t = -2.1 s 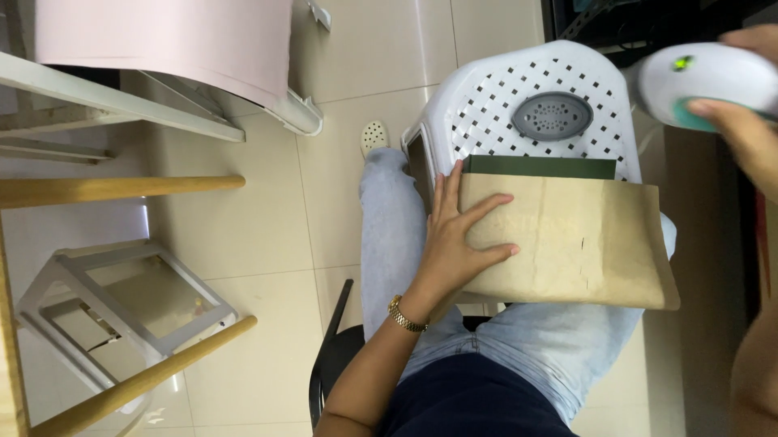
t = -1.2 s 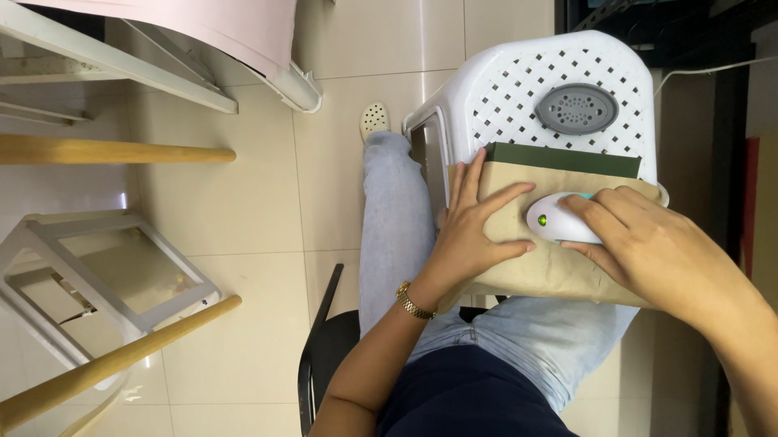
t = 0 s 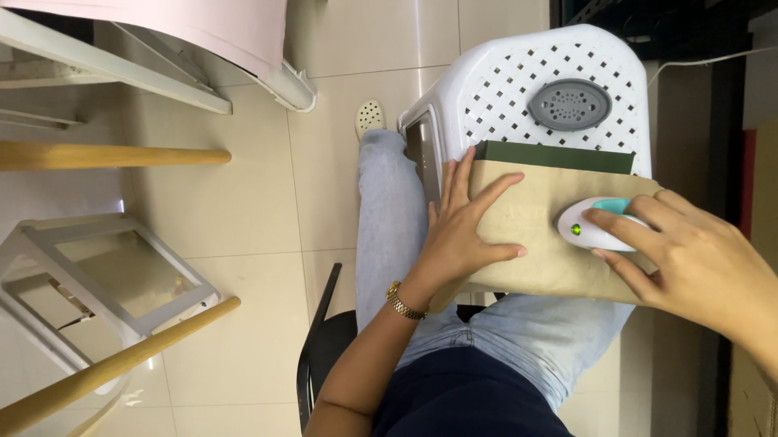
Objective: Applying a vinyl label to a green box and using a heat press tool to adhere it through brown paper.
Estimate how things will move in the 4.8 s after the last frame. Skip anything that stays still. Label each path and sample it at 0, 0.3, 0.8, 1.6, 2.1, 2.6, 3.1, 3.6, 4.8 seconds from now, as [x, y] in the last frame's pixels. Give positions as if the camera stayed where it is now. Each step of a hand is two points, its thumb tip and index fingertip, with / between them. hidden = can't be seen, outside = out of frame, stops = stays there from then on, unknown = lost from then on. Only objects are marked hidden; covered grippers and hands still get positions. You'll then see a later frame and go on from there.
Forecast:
white and teal mini heat press: [604, 225] [643, 222] [744, 235] [593, 212] [591, 223] [595, 214] [587, 211] [581, 216] [552, 211]
brown paper sheet: [553, 233] [562, 229] [564, 227] [553, 229] [550, 230] [552, 234] [552, 234] [544, 234] [538, 236]
right hand: [607, 250]/[590, 215] [646, 250]/[634, 210] [696, 261]/[721, 208] [575, 231]/[587, 195] [574, 237]/[581, 204] [573, 228]/[581, 197] [565, 226]/[573, 199] [558, 229]/[567, 200] [529, 229]/[540, 199]

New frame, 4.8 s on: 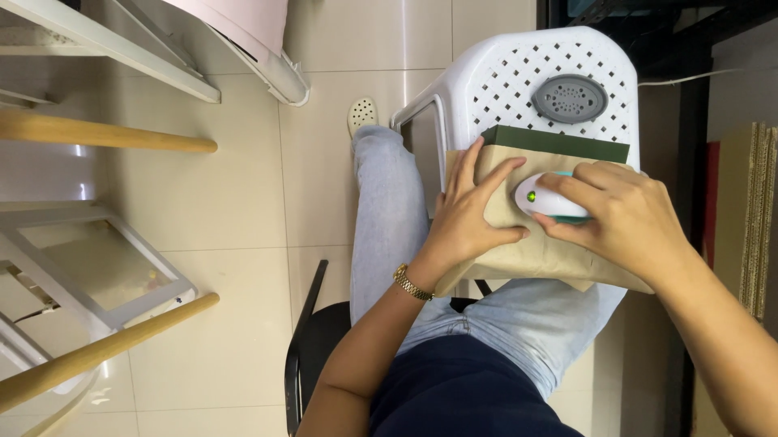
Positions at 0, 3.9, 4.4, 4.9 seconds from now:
white and teal mini heat press: [557, 197] [736, 248] [565, 197] [565, 200]
brown paper sheet: [541, 222] [559, 184] [546, 180] [547, 179]
left hand: [525, 236]/[524, 162] [535, 235]/[531, 150] [535, 241]/[521, 142] [529, 232]/[521, 143]
right hand: [535, 214]/[546, 186] [714, 260]/[765, 221] [552, 208]/[569, 170] [544, 204]/[560, 179]

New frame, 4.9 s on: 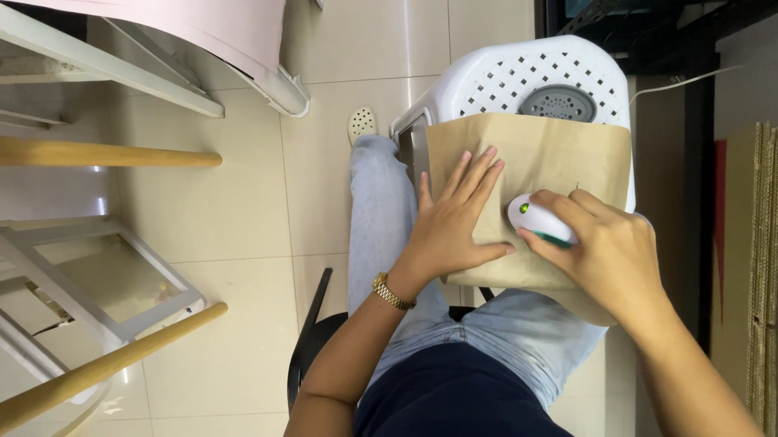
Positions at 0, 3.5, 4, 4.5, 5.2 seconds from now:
white and teal mini heat press: [545, 221] hidden [577, 220] [540, 211] [537, 216]
brown paper sheet: [529, 198] [553, 214] [531, 206] [526, 201] [526, 210]
left hand: [513, 251]/[501, 163] [503, 256]/[480, 177] [515, 256]/[501, 174] [513, 255]/[493, 168] [517, 259]/[494, 172]

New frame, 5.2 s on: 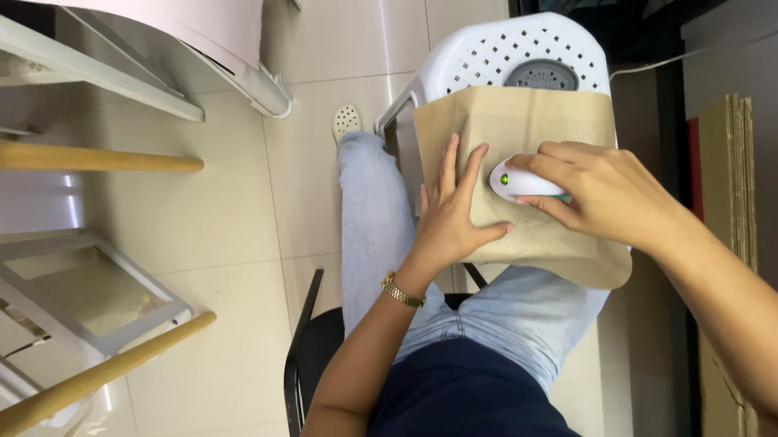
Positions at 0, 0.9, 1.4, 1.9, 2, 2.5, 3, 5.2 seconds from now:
white and teal mini heat press: [531, 181] [531, 180] [548, 185] [567, 189] [570, 178] [574, 191] [573, 187] hidden
brown paper sheet: [519, 178] [519, 180] [524, 185] [521, 184] [523, 185] [528, 194] stops
left hand: [513, 228]/[486, 142] [511, 228]/[485, 144] [511, 229]/[485, 144] [510, 230]/[485, 145] [511, 231]/[485, 145] [516, 234]/[486, 146] [516, 235]/[485, 147] [507, 236]/[496, 164]
right hand: [524, 198]/[516, 163] [521, 199]/[512, 162] [539, 200]/[529, 164] [560, 207]/[548, 171] stops

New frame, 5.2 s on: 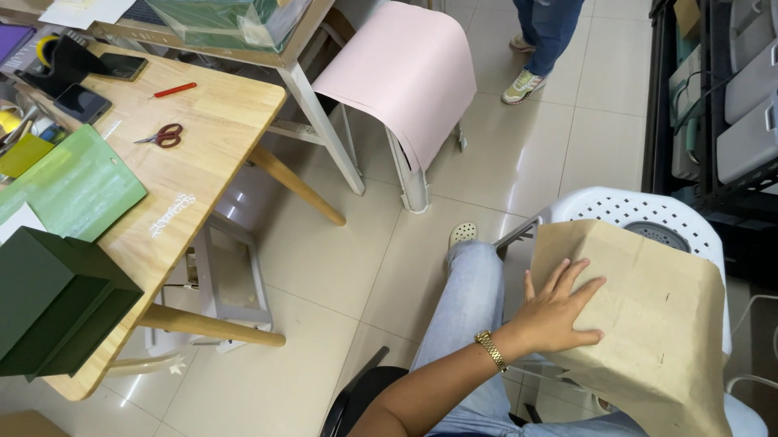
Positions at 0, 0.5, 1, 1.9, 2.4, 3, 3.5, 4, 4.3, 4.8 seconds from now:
white and teal mini heat press: hidden hidden [748, 346] [632, 293] [627, 303] [628, 306] [637, 298] [644, 302] [634, 300] [632, 298]
left hand: [598, 341]/[601, 283] [599, 335]/[601, 281] [601, 336]/[589, 266] [605, 338]/[594, 266] [604, 338]/[593, 265] [610, 337]/[588, 260] [603, 339]/[585, 260] [606, 337]/[589, 258] stops

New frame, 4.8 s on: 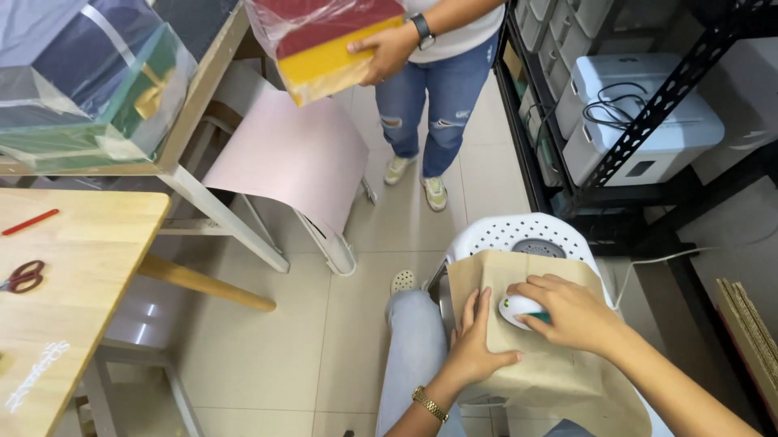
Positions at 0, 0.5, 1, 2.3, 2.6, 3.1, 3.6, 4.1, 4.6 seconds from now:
white and teal mini heat press: [526, 312] [574, 325] [696, 314] [562, 318] [561, 319] [593, 307] [527, 310] [523, 310] [531, 314]
brown paper sheet: [537, 334] [542, 342] [548, 343] [534, 315] [534, 315] [534, 319] [527, 320] stops
left hand: [522, 359]/[488, 290] [521, 360]/[485, 291] [521, 359]/[510, 296] [524, 357]/[478, 291] [523, 357]/[477, 290] [524, 357]/[484, 291] stops
right hand: [519, 320]/[511, 297] [569, 333]/[558, 310] [683, 320]/[686, 285] [562, 332]/[550, 306] [565, 335]/[552, 309] [592, 326]/[586, 298] [529, 328]/[537, 309] [525, 330]/[530, 309] [533, 331]/[534, 309]

